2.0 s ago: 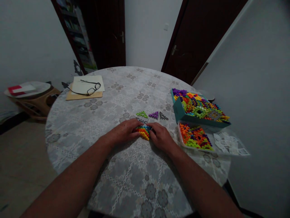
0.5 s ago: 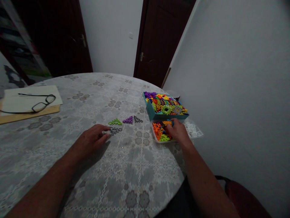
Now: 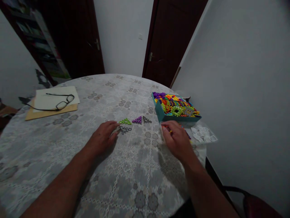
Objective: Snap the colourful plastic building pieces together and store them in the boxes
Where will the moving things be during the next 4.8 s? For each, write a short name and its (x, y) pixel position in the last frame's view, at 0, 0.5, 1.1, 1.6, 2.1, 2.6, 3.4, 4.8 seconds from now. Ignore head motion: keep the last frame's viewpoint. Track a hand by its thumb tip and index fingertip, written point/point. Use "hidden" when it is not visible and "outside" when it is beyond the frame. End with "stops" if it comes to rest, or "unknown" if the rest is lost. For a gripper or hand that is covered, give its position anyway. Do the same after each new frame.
purple triangle piece: (138, 121) (135, 122) (130, 133) (131, 128) (129, 131) (127, 131) (122, 130) (128, 141)
grey triangle piece: (147, 120) hidden hidden hidden hidden hidden (141, 131) (139, 132)
grey triangle piece: (125, 130) (125, 131) (126, 139) (127, 136) (126, 136) (126, 135) (120, 134) (128, 143)
left hand: (117, 132)/(119, 126) (119, 134)/(124, 129) (120, 140)/(124, 135) (121, 139)/(124, 135) (121, 133)/(122, 136) (121, 132)/(120, 135) (118, 133)/(119, 131) (124, 142)/(125, 141)
right hand: (164, 129)/(159, 127) (139, 125)/(137, 117) (135, 134)/(132, 131) (136, 129)/(133, 129) (132, 133)/(129, 132) (133, 133)/(130, 133) (142, 132)/(139, 131) (137, 136)/(135, 132)

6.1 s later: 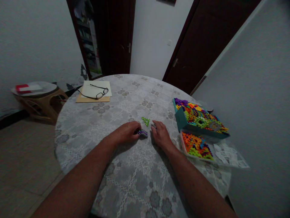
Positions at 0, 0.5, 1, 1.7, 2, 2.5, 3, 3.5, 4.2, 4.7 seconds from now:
green triangle piece: (146, 121) (145, 124) (150, 133) (163, 132) (208, 137) hidden hidden hidden hidden hidden
purple triangle piece: (143, 133) (144, 131) (148, 137) (161, 135) (207, 140) hidden hidden hidden hidden hidden
grey triangle piece: (143, 131) (144, 129) (149, 136) (162, 133) hidden hidden hidden hidden hidden hidden
grey triangle piece: (143, 135) (144, 134) (148, 139) (160, 137) hidden hidden hidden hidden hidden hidden
left hand: (139, 136)/(140, 134) (139, 134)/(141, 133) (145, 138)/(148, 136) (150, 137)/(148, 133) (150, 138)/(148, 135) (149, 138)/(147, 135) (149, 138)/(147, 136) (148, 138)/(145, 135) (146, 136)/(144, 133) (146, 140)/(144, 136)
right hand: (152, 127)/(151, 121) (149, 126)/(147, 122) (153, 137)/(150, 136) (163, 139)/(163, 131) (207, 141)/(209, 138) (204, 148)/(204, 144) (203, 148)/(201, 144) (200, 151)/(196, 147) (209, 152)/(204, 149) (227, 170)/(223, 161)

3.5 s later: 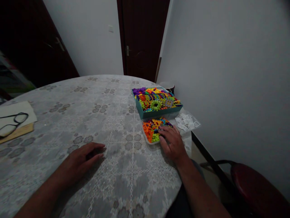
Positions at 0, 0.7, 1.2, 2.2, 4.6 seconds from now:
clear plastic box with hinged lid: (165, 128) (165, 128) (165, 128) (165, 142) (109, 130)
pile of colourful building pieces: hidden hidden (159, 129) (154, 142) (109, 132)
pile of white square pieces: (187, 122) (187, 122) (187, 122) (186, 134) (106, 108)
left hand: (104, 154)/(105, 149) (102, 152)/(103, 147) (101, 158)/(102, 153) (87, 157)/(90, 159) (94, 132)/(96, 137)
right hand: (161, 137)/(157, 134) (167, 135)/(162, 133) (186, 140)/(182, 134) (175, 151)/(174, 150) (124, 121)/(124, 118)

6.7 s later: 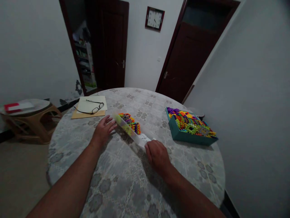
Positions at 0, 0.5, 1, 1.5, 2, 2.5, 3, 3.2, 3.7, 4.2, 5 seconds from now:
clear plastic box with hinged lid: (132, 130) (139, 127) (146, 127) (153, 111) (159, 117) (164, 140) (212, 169) (209, 166) (207, 162) stops
pile of colourful building pieces: (128, 123) (135, 118) (144, 121) (143, 120) (143, 120) (143, 120) (143, 120) (143, 120) (143, 120) (144, 119) (141, 120)
pile of white square pieces: (143, 140) (143, 136) (146, 141) (146, 139) (146, 139) (146, 139) (146, 139) (146, 139) (146, 139) (145, 138) (147, 134)
left hand: (115, 121)/(111, 115) (121, 124)/(118, 118) (123, 127)/(120, 119) (126, 129)/(122, 121) (128, 131)/(125, 125) (126, 130)/(124, 124) (129, 132)/(126, 124) (130, 132)/(126, 125) (132, 131)/(132, 123) (139, 129)/(141, 123) (137, 133)/(138, 125)
right hand: (146, 146)/(146, 150) (149, 126)/(148, 133) (157, 124)/(159, 127) (166, 122)/(167, 129) (172, 146)/(169, 144) (203, 179)/(199, 181) (238, 193)/(231, 189) (231, 184)/(226, 181) (220, 177)/(212, 167) (140, 148)/(141, 137) (146, 144)/(142, 137)

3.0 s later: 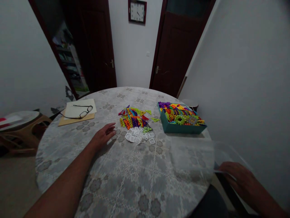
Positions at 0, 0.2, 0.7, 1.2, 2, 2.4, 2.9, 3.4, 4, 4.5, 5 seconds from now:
clear plastic box with hinged lid: (202, 156) (199, 153) (197, 150) stops
pile of colourful building pieces: (135, 118) (135, 118) (135, 118) (136, 117) (132, 118) (133, 118) (133, 120) (131, 117) (126, 120) stops
left hand: (118, 131)/(116, 125) (119, 132)/(116, 125) (121, 130)/(122, 123) (130, 127)/(131, 121) (128, 131)/(129, 123) (122, 125)/(121, 124) (131, 117)/(131, 112) (128, 123)/(127, 119) (131, 136)/(132, 130) (135, 142)/(136, 136) (137, 143)/(139, 136)
right hand: (224, 174)/(219, 171) (220, 167)/(215, 165) (209, 162)/(201, 153) (132, 145)/(132, 135) (137, 141)/(133, 135) (136, 138)/(136, 136) (136, 139)/(135, 136) (136, 138)/(135, 136) (135, 138)/(135, 136) (203, 112)/(200, 108) (203, 124)/(203, 126)

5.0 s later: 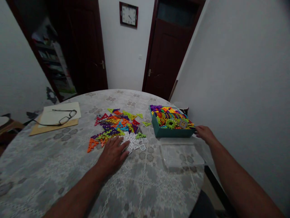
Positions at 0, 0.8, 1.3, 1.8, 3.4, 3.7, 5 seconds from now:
teal cardboard box: (174, 125) (173, 124) (173, 124) (174, 123) hidden (143, 115) (125, 122)
left hand: (126, 151)/(129, 142) (125, 150)/(125, 147) (124, 149)/(126, 146) (125, 149)/(126, 146) (126, 147)/(124, 136) (125, 146)/(123, 136) (52, 142)/(41, 137)
right hand: (193, 127)/(193, 130) (191, 126)/(192, 127) (189, 126)/(192, 129) (189, 123)/(193, 126) unknown

